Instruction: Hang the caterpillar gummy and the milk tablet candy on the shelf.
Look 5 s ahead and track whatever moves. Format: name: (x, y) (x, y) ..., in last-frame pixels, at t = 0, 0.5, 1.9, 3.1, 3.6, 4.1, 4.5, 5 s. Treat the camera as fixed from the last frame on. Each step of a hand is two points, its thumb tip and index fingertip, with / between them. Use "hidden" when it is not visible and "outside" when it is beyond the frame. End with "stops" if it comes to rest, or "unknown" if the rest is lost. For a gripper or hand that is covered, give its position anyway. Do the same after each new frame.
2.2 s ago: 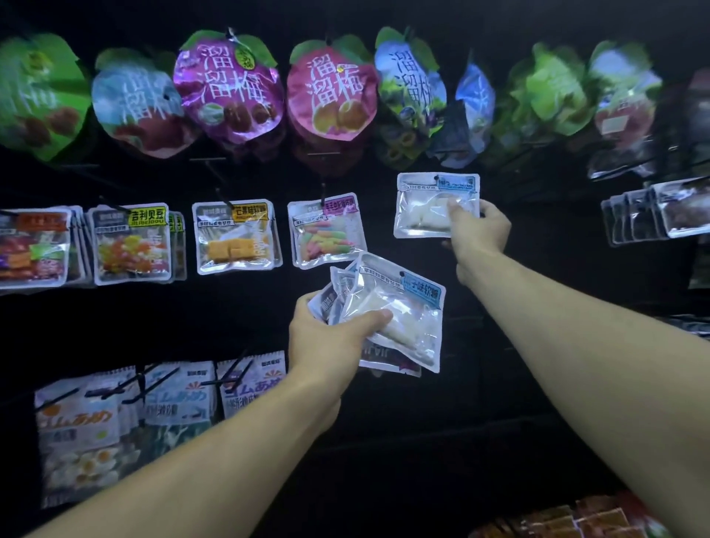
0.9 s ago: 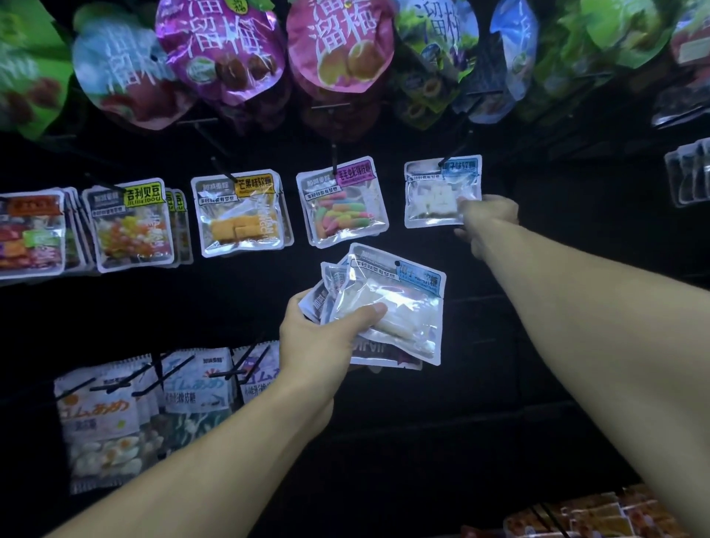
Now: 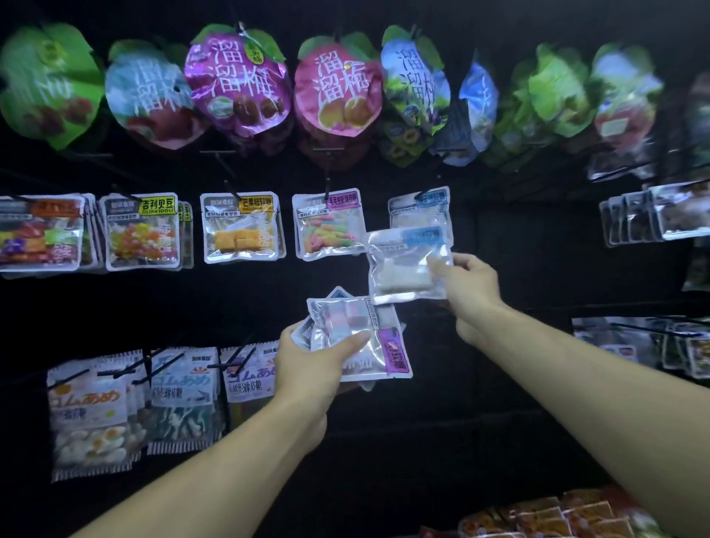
blue-label white candy packet: (408, 264) (440, 203) (422, 220) stops
blue-label white candy packet: (308, 329) (313, 315) (290, 329) (257, 448) (242, 459) (257, 462) (272, 454) (293, 460)
purple-label marshmallow packet: (359, 338) (365, 331) (340, 342) (357, 395) (342, 414) (344, 398) (347, 408) (349, 413)
left hand: (377, 332)/(340, 318) (375, 334)/(339, 309) (350, 347)/(320, 322) (236, 433)/(236, 422) (226, 444)/(224, 428) (243, 449)/(241, 434) (256, 447)/(258, 430) (277, 454)/(276, 437)
right hand: (425, 256)/(432, 262) (463, 193)/(465, 199) (442, 229)/(469, 228) (368, 368)/(360, 364) (355, 391)/(349, 388) (357, 382)/(354, 382) (360, 392)/(357, 392) (364, 393)/(361, 395)

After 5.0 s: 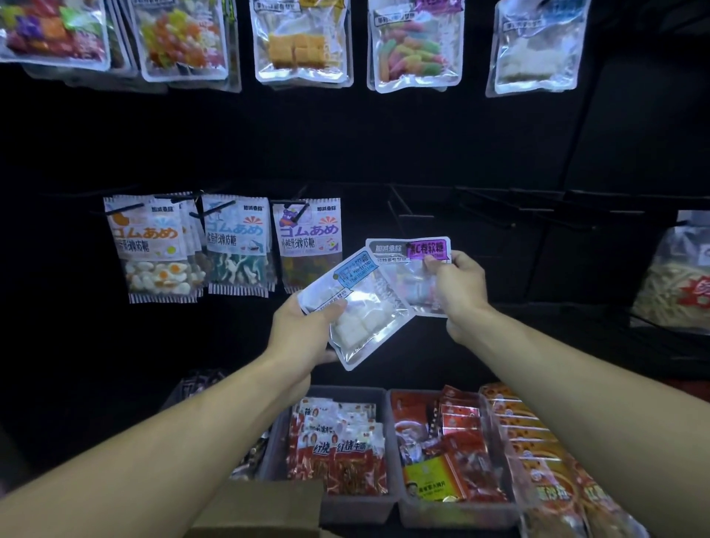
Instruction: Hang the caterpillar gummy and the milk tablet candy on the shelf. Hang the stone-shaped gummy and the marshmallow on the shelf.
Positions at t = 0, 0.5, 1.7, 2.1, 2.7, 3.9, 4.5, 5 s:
blue-label white candy packet: (357, 307) (357, 306) (503, 176) (606, 32) (587, 14) hidden hidden hidden
purple-label marshmallow packet: (410, 275) (407, 259) (395, 254) stops
left hand: (342, 299)/(339, 285) (346, 298)/(348, 294) (492, 165)/(470, 169) (589, 65)/outside (573, 67)/outside (270, 361)/(286, 329) outside outside
right hand: (430, 257)/(426, 258) (424, 241)/(423, 244) (531, 164)/(542, 156) (640, 11)/(668, 5) outside (316, 335)/(302, 315) outside outside

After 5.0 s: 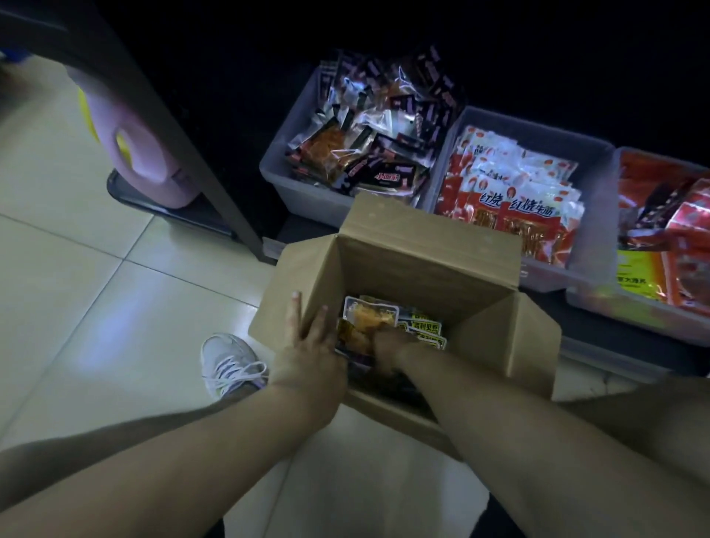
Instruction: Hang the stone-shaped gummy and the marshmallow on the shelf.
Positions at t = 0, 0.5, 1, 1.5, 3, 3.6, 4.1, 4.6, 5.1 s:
blue shark gummy bag: hidden hidden (443, 330) (484, 314) (459, 232) (513, 177) (536, 73) outside hidden
purple-label marshmallow packet: hidden hidden hidden hidden (353, 296) (353, 215) (361, 118) (383, 83) (412, 41)
yellow mango gummy packet: hidden hidden (373, 250) (421, 176) (355, 218) (340, 127) (344, 3) outside outside
left hand: (341, 368)/(338, 354) (330, 386)/(348, 339) (354, 248)/(308, 175) (366, 264)/(400, 220) (388, 236)/(432, 264) (373, 201)/(368, 182) (405, 83)/(386, 75) (448, 40)/(398, 6) outside
right hand: (372, 370)/(369, 327) (370, 366)/(364, 342) (418, 297)/(409, 274) (466, 275)/(466, 257) (515, 149)/(518, 161) (574, 105)/(516, 128) (575, 35)/(579, 31) outside unknown

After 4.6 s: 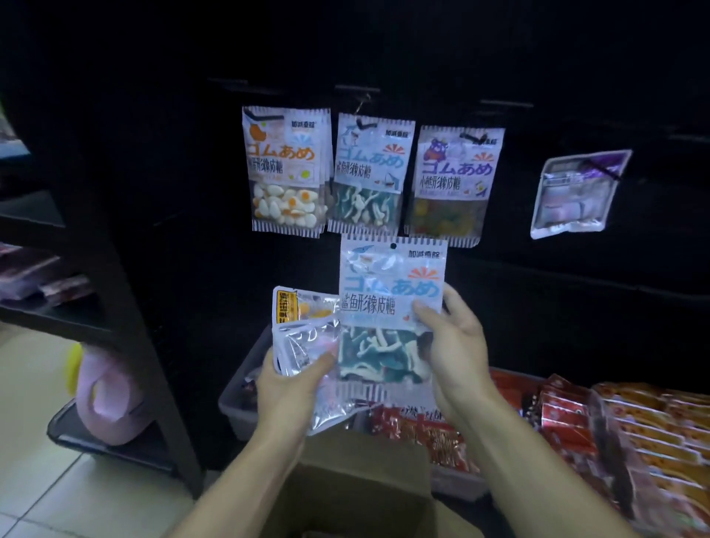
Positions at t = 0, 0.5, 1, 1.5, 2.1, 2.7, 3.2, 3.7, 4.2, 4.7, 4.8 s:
blue shark gummy bag: (390, 319) (356, 202) (373, 182) stops
purple-label marshmallow packet: (311, 372) (323, 361) (325, 368) (321, 370) (335, 371) (392, 350) (506, 332) (632, 228) (616, 230) (577, 196) (566, 193)
stone-shaped candy packet: hidden (379, 350) (382, 355) (379, 357) (393, 360) (335, 368) (418, 384) (475, 395) (451, 399) (448, 395) (441, 390)
purple-label marshmallow packet: hidden hidden hidden hidden hidden (291, 363) (359, 367) (412, 359) (388, 368) (383, 360) (374, 359)
yellow mango gummy packet: (304, 307) (295, 298) (294, 302) (290, 306) (300, 320) (305, 316) (377, 324) (439, 315) (417, 323) (416, 313) (407, 312)
left hand: (341, 354)/(317, 336) (337, 332)/(283, 315) (335, 342)/(291, 323) (332, 356)/(303, 336) (337, 358)/(319, 338) (336, 361)/(317, 342) (403, 372)/(383, 351) (451, 379)/(436, 356) (431, 385)/(419, 365) (429, 378)/(414, 355) (421, 373)/(407, 350)
right hand: (416, 304)/(412, 283) (383, 184)/(390, 168) (388, 171)/(396, 190) (385, 289)/(389, 289) (360, 380)/(378, 363) (415, 358)/(412, 353) (539, 331)/(524, 318) (674, 205)/(672, 204) (655, 205)/(651, 204) (605, 169)/(610, 179) (600, 178)/(609, 181)

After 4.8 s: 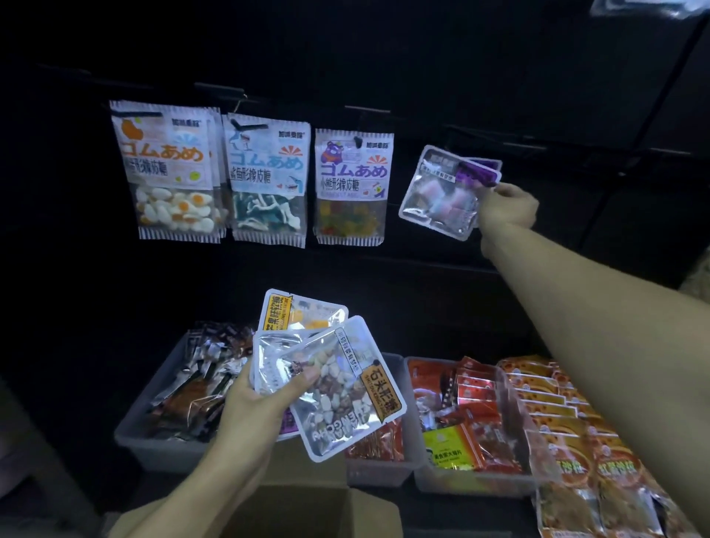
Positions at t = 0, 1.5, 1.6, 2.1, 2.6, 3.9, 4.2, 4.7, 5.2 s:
stone-shaped candy packet: (341, 388) (597, 262) (611, 243) (589, 213) (547, 195) stops
purple-label marshmallow packet: (270, 366) (501, 361) (544, 349) (573, 346) (473, 334) (310, 415) (323, 422) (394, 363) (494, 220)
purple-label marshmallow packet: hidden hidden hidden hidden hidden (261, 456) (257, 450) (307, 408) (357, 400)
yellow mango gummy packet: (303, 314) (449, 288) (480, 274) (501, 269) (431, 264) (260, 375) (272, 365) (300, 339) (371, 328)
left hand: (317, 374)/(305, 353) (485, 356)/(451, 326) (517, 338)/(479, 312) (532, 333)/(501, 306) (452, 325)/(431, 304) (302, 433)/(278, 401) (292, 429)/(279, 401) (309, 402)/(304, 386) (366, 394)/(350, 391)
right hand: (473, 179)/(481, 182) (634, 251)/(646, 242) (649, 231)/(658, 223) (627, 197)/(630, 201) (561, 227)/(581, 225) (318, 408)/(352, 442) (341, 392)/(355, 374) (420, 349)/(431, 344) (514, 220)/(526, 216)

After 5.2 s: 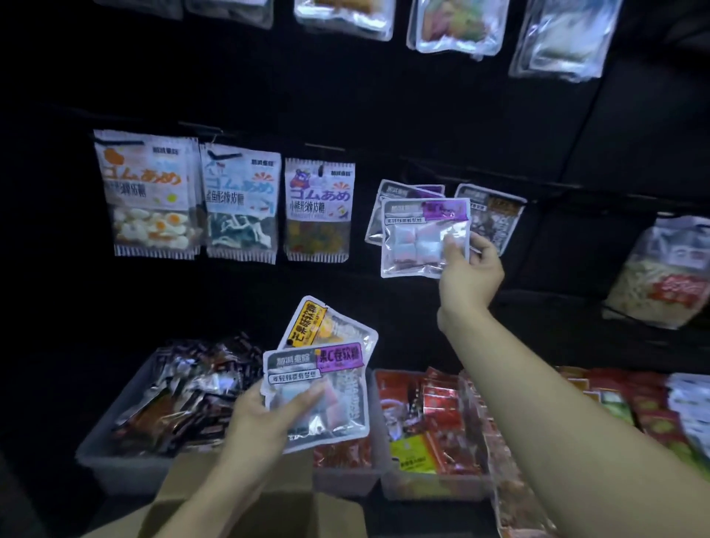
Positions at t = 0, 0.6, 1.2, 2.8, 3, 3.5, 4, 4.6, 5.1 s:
purple-label marshmallow packet: (425, 237) (425, 240) (405, 202) (405, 202) (405, 202) (405, 202) (405, 202) hidden hidden
purple-label marshmallow packet: (316, 395) (301, 398) (276, 389) (444, 243) (441, 242) (431, 239) (428, 242) (426, 221) (426, 221)
yellow mango gummy packet: (330, 331) (314, 336) (286, 331) hidden hidden hidden (311, 416) (358, 374) (472, 136)
left hand: (324, 389)/(310, 387) (310, 395)/(302, 387) (281, 388)/(275, 375) unknown
right hand: (451, 238)/(460, 236) (448, 243)/(458, 240) (381, 277)/(394, 281) (462, 251)/(470, 251) (461, 247)/(468, 249) (450, 243)/(460, 241) (448, 246)/(455, 249) (440, 248)/(448, 257) (496, 146)/(506, 131)

